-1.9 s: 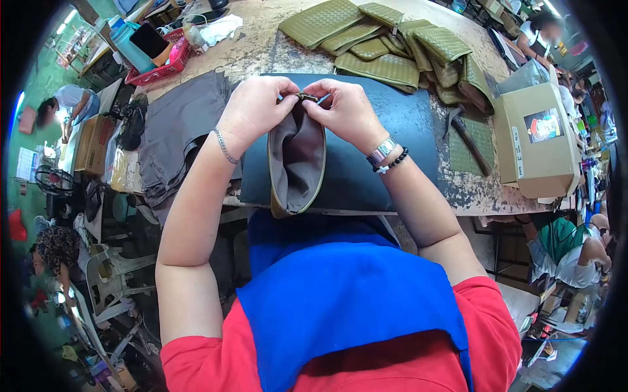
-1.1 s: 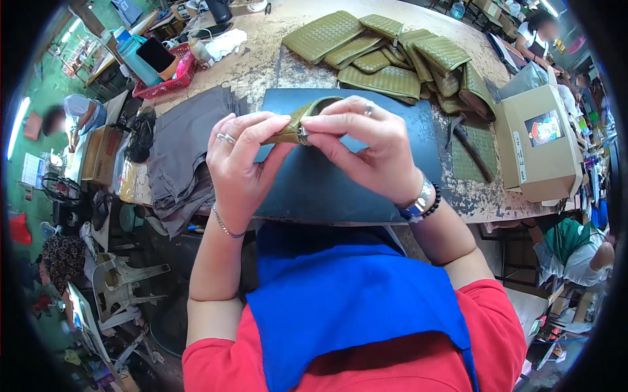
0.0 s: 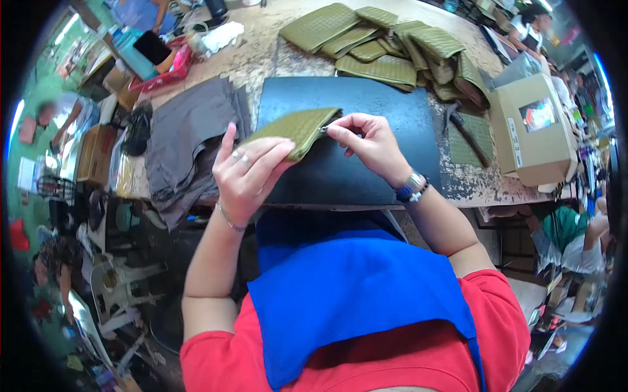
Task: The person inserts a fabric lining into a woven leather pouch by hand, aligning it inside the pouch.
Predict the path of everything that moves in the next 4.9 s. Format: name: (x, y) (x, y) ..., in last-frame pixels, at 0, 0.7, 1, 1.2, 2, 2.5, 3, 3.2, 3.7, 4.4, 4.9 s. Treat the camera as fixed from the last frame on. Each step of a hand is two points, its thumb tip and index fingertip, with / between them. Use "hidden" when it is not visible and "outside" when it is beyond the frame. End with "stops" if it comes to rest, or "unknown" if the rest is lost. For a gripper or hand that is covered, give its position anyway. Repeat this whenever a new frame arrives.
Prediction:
olive woven leather pouch: (289, 133) (301, 155) (258, 163) (89, 210) (182, 242) (214, 249) hidden hidden hidden hidden hidden
olive woven leather pouch: (436, 42) (436, 42) (436, 42) (436, 42) (436, 42) (436, 42) (407, 16) (321, 63) (313, 106) stops
dark brown fabric lining: (188, 132) (188, 132) (188, 132) (188, 132) (188, 132) (188, 132) (188, 132) (194, 123) (182, 111) (311, 143) (396, 131)
olive woven leather pouch: hidden hidden hidden hidden hidden hidden hidden (394, 58) (367, 47) (371, 54) (371, 54)
left hand: (291, 158)/(288, 145) (280, 184)/(268, 160) (224, 186)/(214, 162) (79, 241)/(67, 236) (224, 269)/(216, 262) (228, 259)/(218, 255) (201, 175)/(192, 163) (216, 132)/(209, 127) (164, 103)/(164, 103) (288, 164)/(273, 130) (293, 144)/(277, 105)
right hand: (328, 137)/(325, 137) (551, 137)/(561, 123) (473, 112)/(482, 89) (384, 145)/(382, 122) outside (417, 66)/(445, 34) (423, 27)/(427, 23) (351, 82)/(347, 72) (347, 74)/(338, 59) (330, 121)/(321, 117) (384, 96)/(385, 87)

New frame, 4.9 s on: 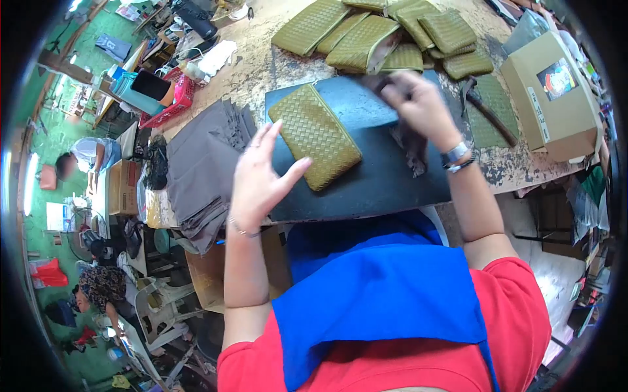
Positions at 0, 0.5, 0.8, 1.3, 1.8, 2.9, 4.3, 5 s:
olive woven leather pouch: (315, 136) (316, 150) (299, 158) (314, 171) (319, 176) (315, 175) (306, 172) (324, 177)
dark brown fabric lining: (407, 127) (325, 179) (392, 141) (387, 111) (387, 111) (387, 111) (388, 119) (303, 103)
left hand: (300, 163)/(276, 125) (298, 155)/(272, 129) (285, 156)/(264, 107) (295, 124)/(295, 108) (305, 138)/(299, 124) (307, 139)/(294, 120) (270, 142)/(275, 127) (275, 132)/(281, 130)
right hand: (387, 92)/(386, 81) (321, 171)/(304, 158) (378, 111)/(367, 100) (325, 128)/(320, 115) (317, 137)/(316, 124) (319, 137)/(318, 133) (394, 103)/(392, 93) (310, 62)/(287, 47)

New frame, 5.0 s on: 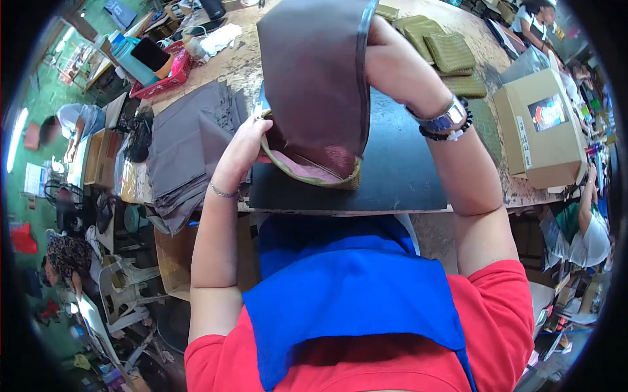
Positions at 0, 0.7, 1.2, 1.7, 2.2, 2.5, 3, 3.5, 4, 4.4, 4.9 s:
olive woven leather pouch: (310, 169) (317, 159) (317, 160) (312, 162) (308, 178) (310, 177) (311, 177) (310, 179) (310, 189) (308, 103) (312, 150)
dark brown fabric lining: (316, 83) (307, 150) (306, 155) (305, 162) (302, 178) (304, 176) (304, 177) (304, 178) (309, 189) (313, 93) (307, 157)
left hand: (270, 117)/(275, 117) (300, 153)/(281, 132) (286, 148)/(277, 134) (280, 155)/(276, 150) (276, 153)/(277, 157) (276, 147)/(275, 148) (275, 148)/(266, 155) (276, 147)/(265, 154) (283, 141)/(266, 122) (236, 131)/(235, 110) (279, 132)/(264, 104)
right hand: (324, 51)/(305, 33) (303, 152)/(308, 147) (304, 140)/(299, 127) (304, 142)/(306, 133) (291, 141)/(297, 137) (293, 135)/(296, 133) (290, 140)/(298, 134) (289, 140)/(297, 131) (292, 150)/(286, 129) (335, 123)/(342, 89) (294, 140)/(296, 115)

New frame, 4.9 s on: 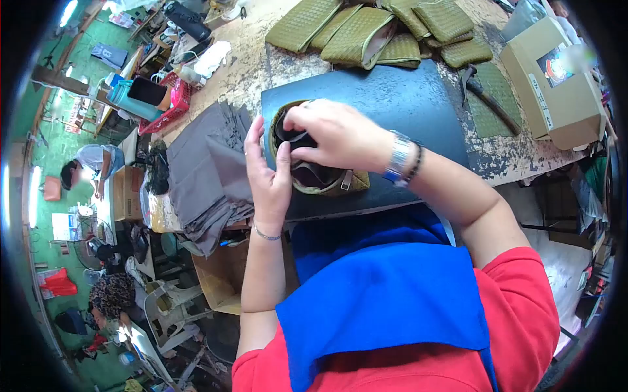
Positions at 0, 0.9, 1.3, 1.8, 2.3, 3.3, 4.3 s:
olive woven leather pouch: (319, 157) (319, 160) (317, 158) (318, 161) (318, 163) (315, 162) (306, 166)
dark brown fabric lining: (312, 169) (310, 157) stops
left hand: (283, 146)/(261, 121) (281, 149)/(276, 145) (279, 155)/(275, 153) (282, 143)/(276, 146) (279, 140)/(272, 147) (279, 132)/(276, 129) (301, 122)/(286, 104)
right hand: (298, 151)/(295, 125) (299, 141)/(305, 130) (298, 130)/(301, 121) (299, 129)/(302, 123) (296, 131)/(302, 124) (305, 130)/(310, 124) (324, 121)/(330, 114)

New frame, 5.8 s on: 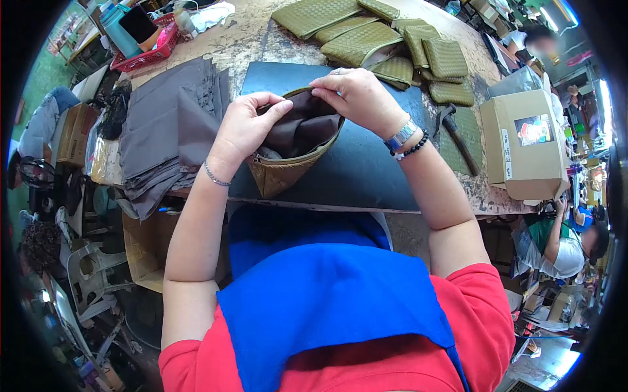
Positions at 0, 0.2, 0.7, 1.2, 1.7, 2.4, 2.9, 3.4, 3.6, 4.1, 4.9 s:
olive woven leather pouch: (292, 145) (295, 145) (286, 131) (286, 135) (284, 134) (287, 133) (293, 138) (303, 157) stops
dark brown fabric lining: (299, 127) (302, 131) (295, 127) (294, 131) (292, 130) (295, 116) (297, 127) (303, 152) stops
left hand: (288, 107)/(286, 107) (291, 103)/(287, 105) (300, 108)/(290, 93) (296, 111)/(291, 105) (294, 104)/(288, 102) (290, 106)/(285, 102) (298, 110)/(294, 108) (286, 128)/(286, 126) (281, 128)/(284, 123) (284, 126)/(284, 122) (273, 123)/(271, 120)
right hand: (317, 94)/(315, 88) (317, 93)/(318, 88) (319, 110)/(323, 107) (319, 111)/(321, 106) (321, 110)/(321, 104) (325, 103)/(325, 100) (322, 110)/(327, 107) (343, 141)/(344, 144) (341, 137)/(341, 139) (337, 130)/(339, 130) (337, 131)/(340, 133)

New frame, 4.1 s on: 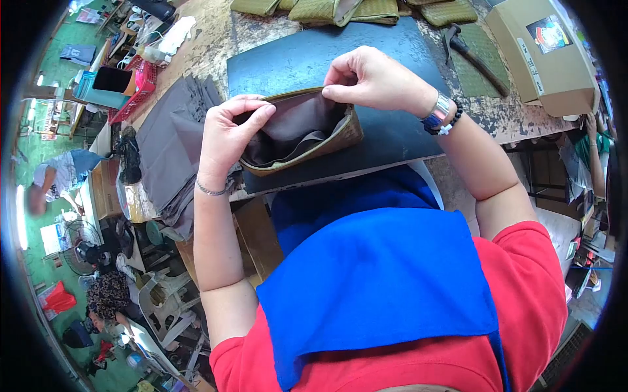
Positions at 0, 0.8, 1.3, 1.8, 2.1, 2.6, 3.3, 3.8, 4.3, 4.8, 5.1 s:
olive woven leather pouch: (299, 130) (303, 131) (304, 137) (307, 142) (305, 141) (307, 144) (313, 149) (311, 139) (312, 148) (313, 142) (313, 138)
dark brown fabric lining: (294, 125) (297, 125) (299, 134) (304, 140) (303, 140) (305, 142) (310, 147) (309, 139) (309, 149) (312, 143) (308, 138)
left hand: (270, 111)/(271, 107) (259, 112)/(258, 109) (259, 114)/(258, 113) (263, 114)/(261, 115) (266, 112)/(262, 113) (265, 117)/(263, 114) (271, 118)/(266, 105) (259, 128)/(258, 114) (255, 122)/(260, 116) (260, 126)/(260, 122) (261, 124)/(258, 126)
right hand: (324, 93)/(330, 92) (326, 94)/(333, 94) (317, 99)/(324, 98) (307, 103)/(314, 100) (299, 102)/(307, 99) (296, 105)/(299, 100) (281, 109)/(284, 102) (285, 106)/(280, 98) (282, 119)/(280, 111) (283, 112)/(275, 102) (285, 104)/(282, 95)

